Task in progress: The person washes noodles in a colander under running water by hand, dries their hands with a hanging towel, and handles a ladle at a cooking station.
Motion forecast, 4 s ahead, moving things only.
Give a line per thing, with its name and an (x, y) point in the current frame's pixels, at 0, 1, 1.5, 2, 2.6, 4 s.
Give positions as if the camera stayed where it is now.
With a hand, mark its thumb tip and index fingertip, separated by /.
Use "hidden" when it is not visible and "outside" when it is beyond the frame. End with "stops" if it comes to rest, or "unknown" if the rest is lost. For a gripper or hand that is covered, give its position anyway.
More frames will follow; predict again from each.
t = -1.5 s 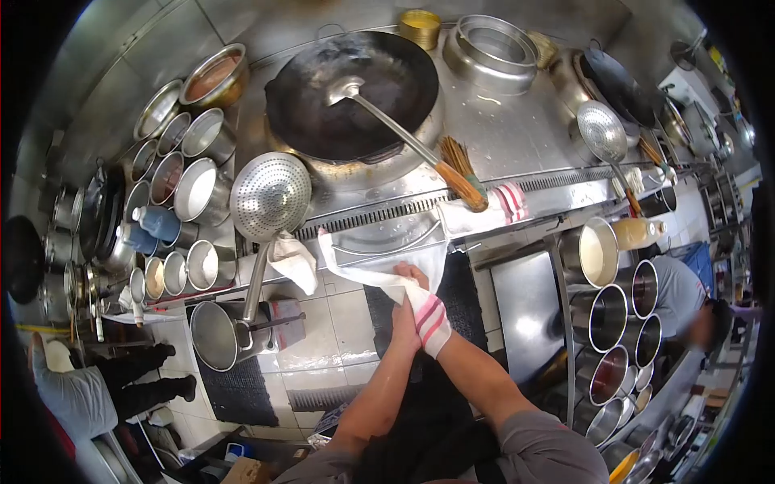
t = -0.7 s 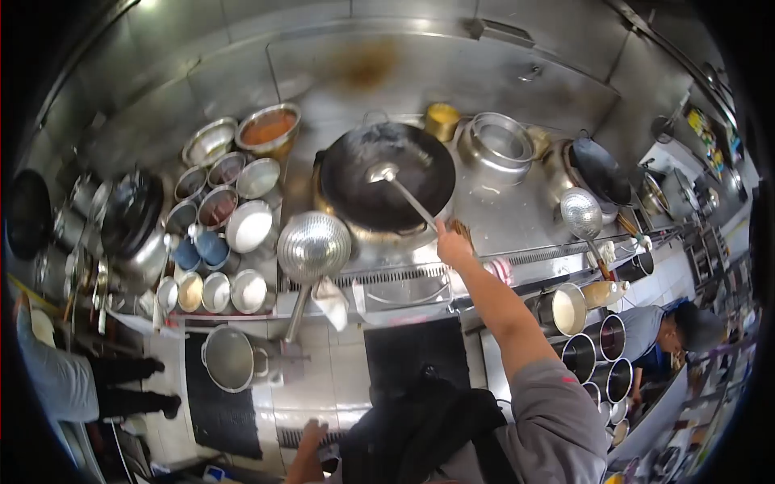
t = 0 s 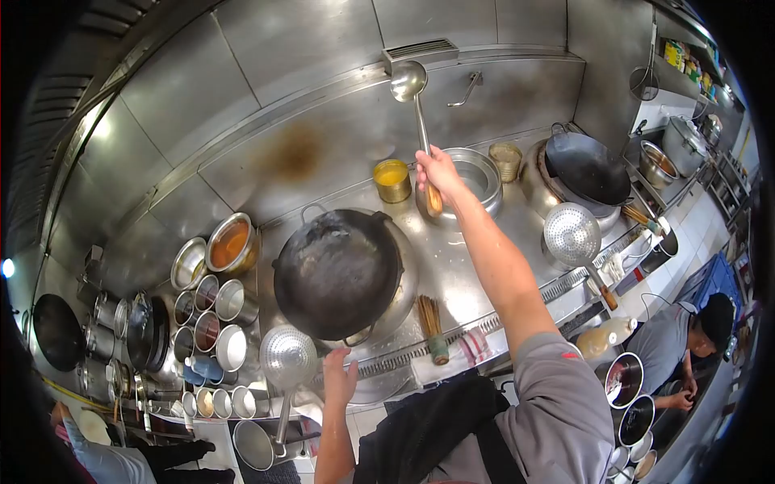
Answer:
long steel ladle with wooden handle: (423, 133) (545, 126) (552, 149) (549, 179) (459, 276) (514, 174)
left hand: (355, 365)/(348, 353) (369, 340)/(366, 333) (368, 340)/(366, 333) (366, 340)/(365, 334) (348, 365)/(344, 358) (351, 384)/(350, 379)
right hand: (420, 155)/(420, 157) (544, 153)/(549, 141) (548, 177)/(558, 164) (543, 213)/(555, 196) (479, 316)/(480, 294) (510, 211)/(520, 195)

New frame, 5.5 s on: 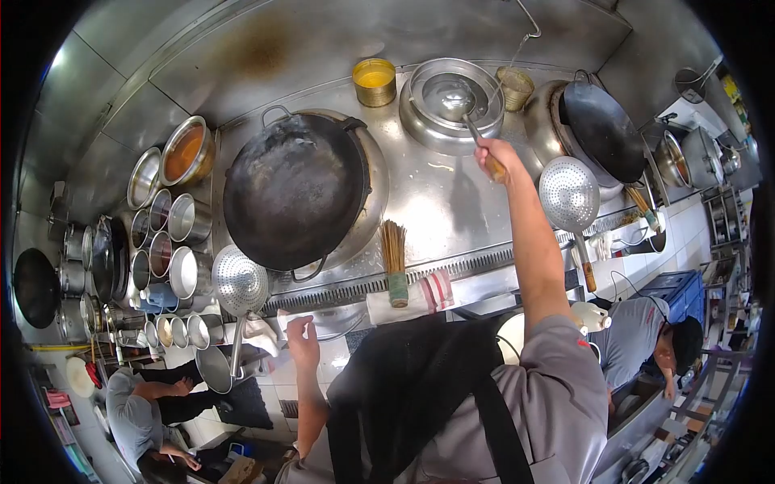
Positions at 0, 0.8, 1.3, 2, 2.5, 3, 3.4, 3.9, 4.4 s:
long steel ladle with wooden handle: (473, 131) (464, 169) (436, 197) (470, 188) (432, 238) (421, 243) stops
right hand: (480, 141)/(481, 147) (483, 176)/(486, 190) (454, 213)/(436, 208) (470, 238)/(480, 216) (436, 276)/(445, 253) (483, 240)/(497, 231) (480, 235)/(482, 229) (474, 241)/(481, 228) (481, 234)/(482, 230)

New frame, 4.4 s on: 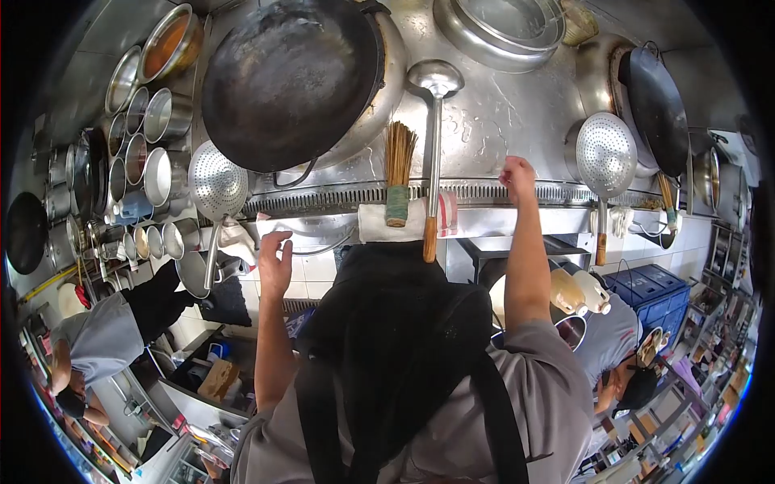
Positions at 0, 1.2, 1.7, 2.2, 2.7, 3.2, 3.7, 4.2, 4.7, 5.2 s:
left hand: (288, 244)/(289, 235) (314, 227)/(315, 219) (320, 223)/(322, 214) (348, 217)/(351, 201) (290, 276)/(287, 273) (248, 373)/(238, 372) (283, 443)/(280, 444) (326, 451)/(330, 452) (331, 441)/(336, 442) (329, 444)/(334, 444)
right hand: (505, 164)/(506, 159) (485, 158)/(484, 135) (479, 154)/(479, 147) (445, 176)/(441, 169) (300, 263)/(297, 260) (243, 365)/(243, 365) (246, 413)/(245, 412) outside outside (298, 478)/(295, 479)

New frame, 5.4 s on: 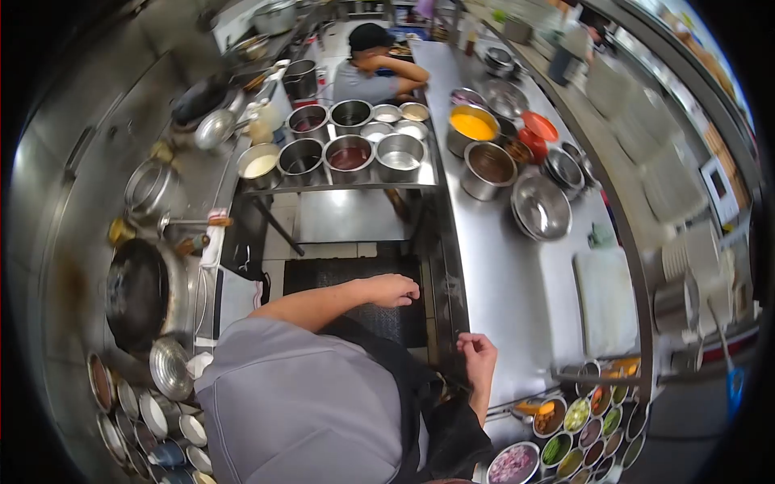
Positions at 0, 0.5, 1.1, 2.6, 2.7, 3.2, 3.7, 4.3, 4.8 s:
long steel ladle with wooden handle: (191, 221) (191, 221) (191, 221) (156, 175) (156, 178) (148, 188) (158, 176) (154, 179) (144, 179)
left hand: (408, 303)/(413, 297) (275, 255)/(277, 249) (178, 259)/(179, 257) (150, 184)/(147, 187) (149, 183)/(146, 190) (142, 178)/(142, 185) (167, 206)/(167, 212) (173, 254)/(174, 259) (173, 259)/(174, 263)
right hand: (467, 339)/(465, 337) (348, 262)/(350, 265) (214, 221)/(215, 217) (153, 177)/(156, 179) (155, 181)/(158, 182) (151, 192)/(150, 190) (156, 178)/(154, 171) (151, 182)/(151, 182) (138, 182)/(138, 183)

